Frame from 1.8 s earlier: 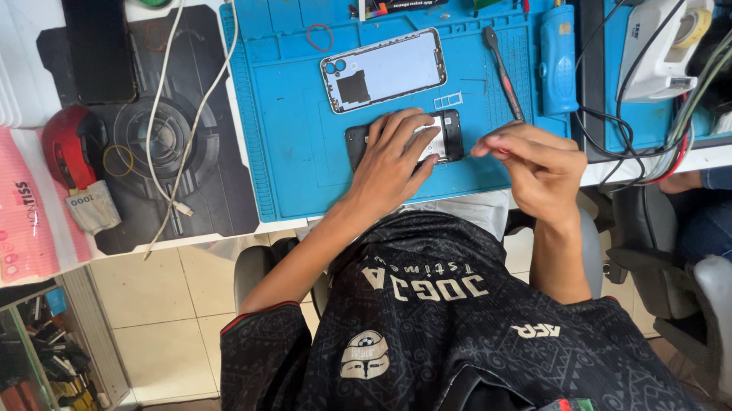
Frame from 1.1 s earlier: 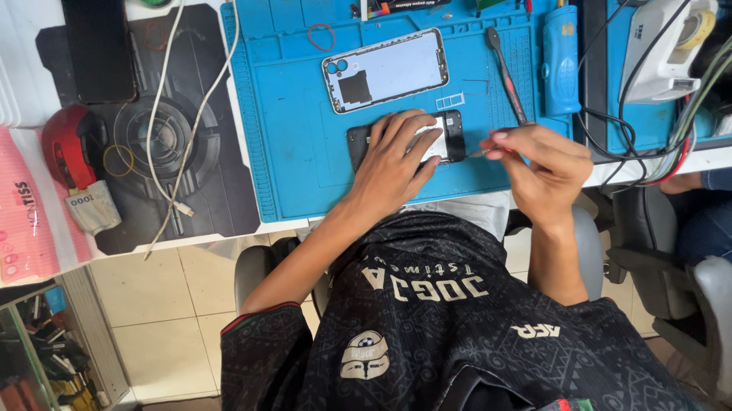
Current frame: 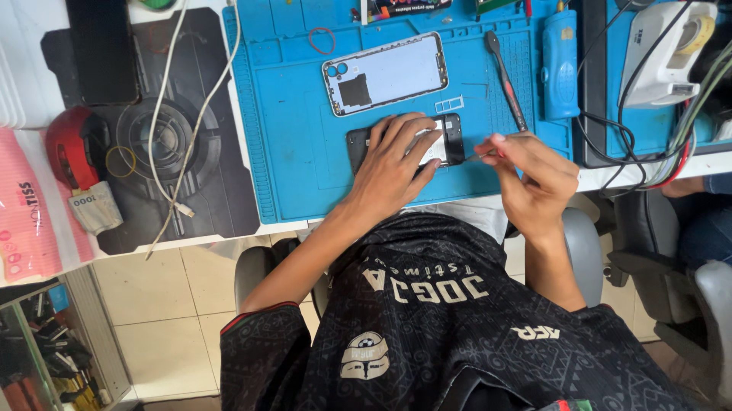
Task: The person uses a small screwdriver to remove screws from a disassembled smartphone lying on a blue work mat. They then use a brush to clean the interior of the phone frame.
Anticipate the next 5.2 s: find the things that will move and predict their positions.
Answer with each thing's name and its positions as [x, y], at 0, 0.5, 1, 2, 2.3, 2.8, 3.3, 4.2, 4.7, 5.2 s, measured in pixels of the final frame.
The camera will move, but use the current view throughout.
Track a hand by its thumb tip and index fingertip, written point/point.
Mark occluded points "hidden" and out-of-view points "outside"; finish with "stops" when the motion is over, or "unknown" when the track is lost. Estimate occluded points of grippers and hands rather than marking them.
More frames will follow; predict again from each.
small silver screwdriver with red cap: [483, 154] [483, 158] [506, 109] [423, 103] stops
pale blue phone back frame: [384, 74] [384, 74] [380, 73] [356, 76] [352, 75] [334, 66] [402, 51] [406, 50] [407, 48] [413, 52]
black and red toothbrush: [506, 82] [506, 82] [506, 82] [506, 82] [506, 82] [506, 82] [506, 82] outside hidden hidden
left hand: [437, 165]/[436, 135] [435, 163]/[436, 126] [349, 126]/[324, 48] [340, 129]/[327, 59] [343, 132]/[325, 48] [323, 98]/[301, 3] outside outside outside outside
right hand: [492, 153]/[494, 136] [487, 154]/[494, 138] [490, 107]/[519, 56] outside outside outside outside outside outside outside

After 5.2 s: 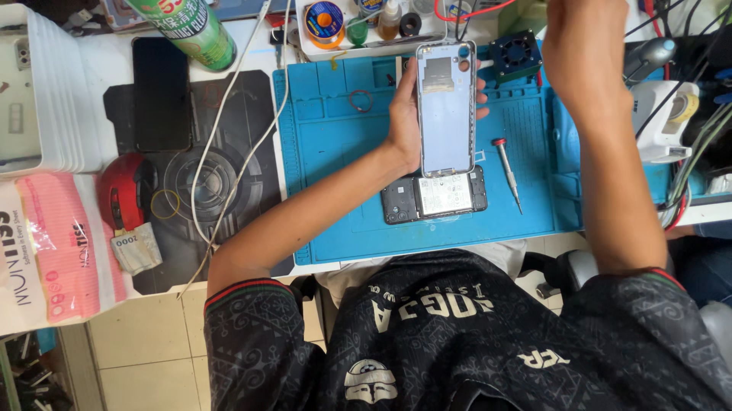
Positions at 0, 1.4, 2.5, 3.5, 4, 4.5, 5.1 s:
pale blue phone back frame: [446, 108] [437, 87] [433, 91] [440, 166] [434, 176] [442, 181] [404, 74]
black and red toothbrush: hidden [481, 150] [483, 151] hidden hidden hidden [474, 125]
left hand: [410, 59]/[475, 64] [372, 71]/[459, 45] [371, 129]/[457, 49] [419, 213]/[446, 104] [414, 243]/[445, 116] [411, 235]/[447, 112] [344, 80]/[413, 30]
right hand: [567, 4]/outside [492, 180]/[480, 163] [478, 180]/[476, 154] [444, 184]/[448, 155] [441, 187]/[443, 162] [445, 182]/[452, 151] [472, 134]/[470, 112]

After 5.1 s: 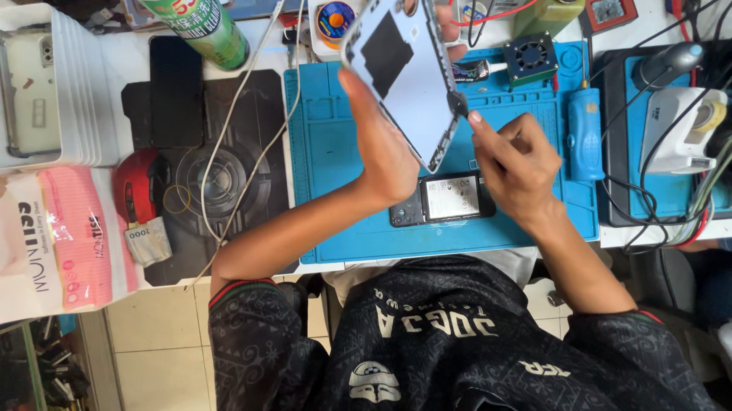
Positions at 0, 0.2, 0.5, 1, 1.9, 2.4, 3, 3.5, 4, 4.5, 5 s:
pale blue phone back frame: [406, 78] [427, 87] [433, 73] [437, 83] [452, 106] [457, 103] [436, 88] [453, 99] [453, 104] [458, 109] [452, 117]
black and red toothbrush: [480, 128] [491, 103] [485, 126] [483, 145] [496, 170] [528, 128] [481, 148] [502, 87] [527, 74] [549, 55] [544, 55]
left hand: [345, 84]/[416, 32] [364, 50]/[440, 34] [380, 18]/[464, 15] [390, 12]/[471, 18] [442, 34]/[500, 67] [426, 37]/[490, 52] [394, 57]/[445, 26] [419, 78]/[453, 23] [415, 41]/[485, 48] [439, 41]/[507, 66] [445, 37]/[494, 66]
right hand: [480, 137]/[476, 115] [489, 128]/[486, 102] [497, 147]/[487, 120] [500, 167]/[477, 138] [519, 164]/[513, 155] [519, 146]/[510, 116] [475, 155]/[475, 130] [497, 96]/[499, 70] [547, 84]/[529, 67] [578, 71]/[552, 53] [572, 64]/[561, 49]

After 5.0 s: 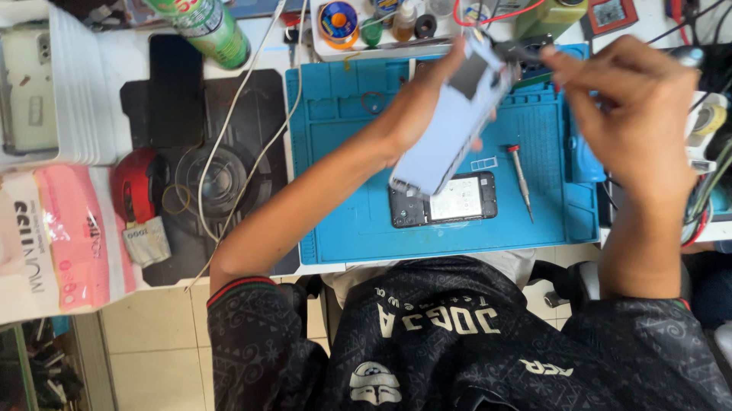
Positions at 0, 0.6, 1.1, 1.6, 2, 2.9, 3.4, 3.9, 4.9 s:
pale blue phone back frame: [454, 118] [450, 115] [454, 121] [461, 132] [457, 131] [446, 139] [435, 168] [441, 171] [451, 154]
black and red toothbrush: [544, 56] [613, 49] [669, 43] [527, 71] [523, 71] [549, 100] [538, 98] [527, 116] [494, 103]
left hand: [449, 38]/[496, 68] [448, 44]/[503, 62] [450, 49]/[509, 61] [461, 59]/[519, 82] [457, 52]/[518, 65] [468, 84]/[516, 118] [473, 96]/[519, 161] [466, 75]/[522, 152] [441, 62]/[513, 130]
right hand: [573, 65]/[562, 50] outside/[568, 4] [631, 38]/[621, 34] [536, 78]/[530, 66] [546, 86]/[536, 71] [576, 100]/[544, 90] [560, 95]/[537, 98] [550, 117]/[517, 115] [488, 118]/[483, 108]

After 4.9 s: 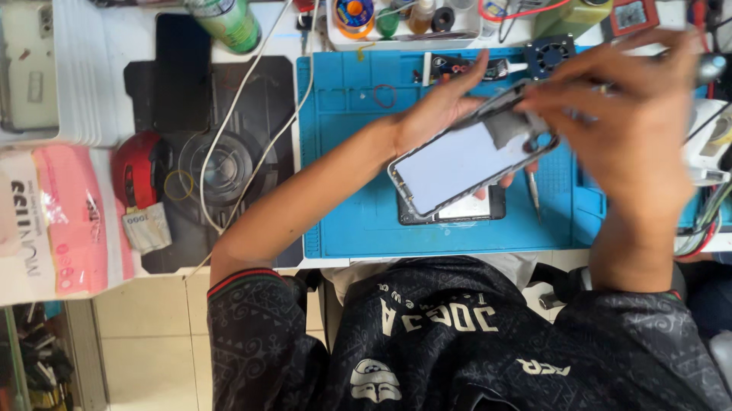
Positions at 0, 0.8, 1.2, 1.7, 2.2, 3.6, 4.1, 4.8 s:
pale blue phone back frame: [471, 152] [468, 126] [472, 133] [471, 130] [474, 92] [469, 79] stops
black and red toothbrush: [526, 103] [480, 126] [481, 111] [463, 101] [506, 87] [492, 104] [526, 52] [497, 163]
left hand: [472, 54]/[537, 132] [479, 58]/[522, 97] [480, 68]/[518, 105] [472, 56]/[518, 77] [447, 20]/[516, 47] [419, 13]/[498, 15] [436, 16]/[508, 21] [439, 14]/[513, 22]
right hand: [517, 118]/[514, 107] [496, 124]/[499, 124] [487, 116]/[484, 118] [485, 105]/[471, 99] [529, 107]/[522, 102] [517, 128]/[500, 111] [526, 137]/[506, 124] [529, 156]/[523, 144]

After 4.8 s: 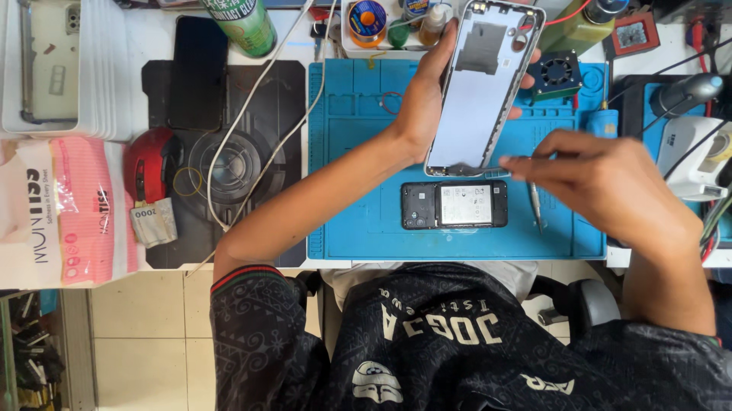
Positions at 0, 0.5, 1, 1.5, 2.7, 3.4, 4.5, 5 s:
pale blue phone back frame: [480, 89] [484, 82] [439, 62] [415, 51] [445, 67] [470, 91] [479, 91] [369, 62]
black and red toothbrush: [501, 170] [527, 84] [452, 149] [509, 116] [509, 138] [540, 110] [478, 117] [535, 158]
left hand: [449, 27]/[519, 37] [433, 28]/[510, 34] [375, 24]/[458, 3] [344, 5]/outside [402, 6]/outside [439, 28]/[498, 26] [418, 54]/[495, 38] [289, 43]/outside
right hand: [532, 164]/[527, 153] [544, 123]/[518, 90] [496, 175]/[463, 129] [520, 153]/[505, 121] [527, 144]/[519, 129] [559, 126]/[557, 110] [487, 165]/[480, 123] [538, 178]/[533, 150]

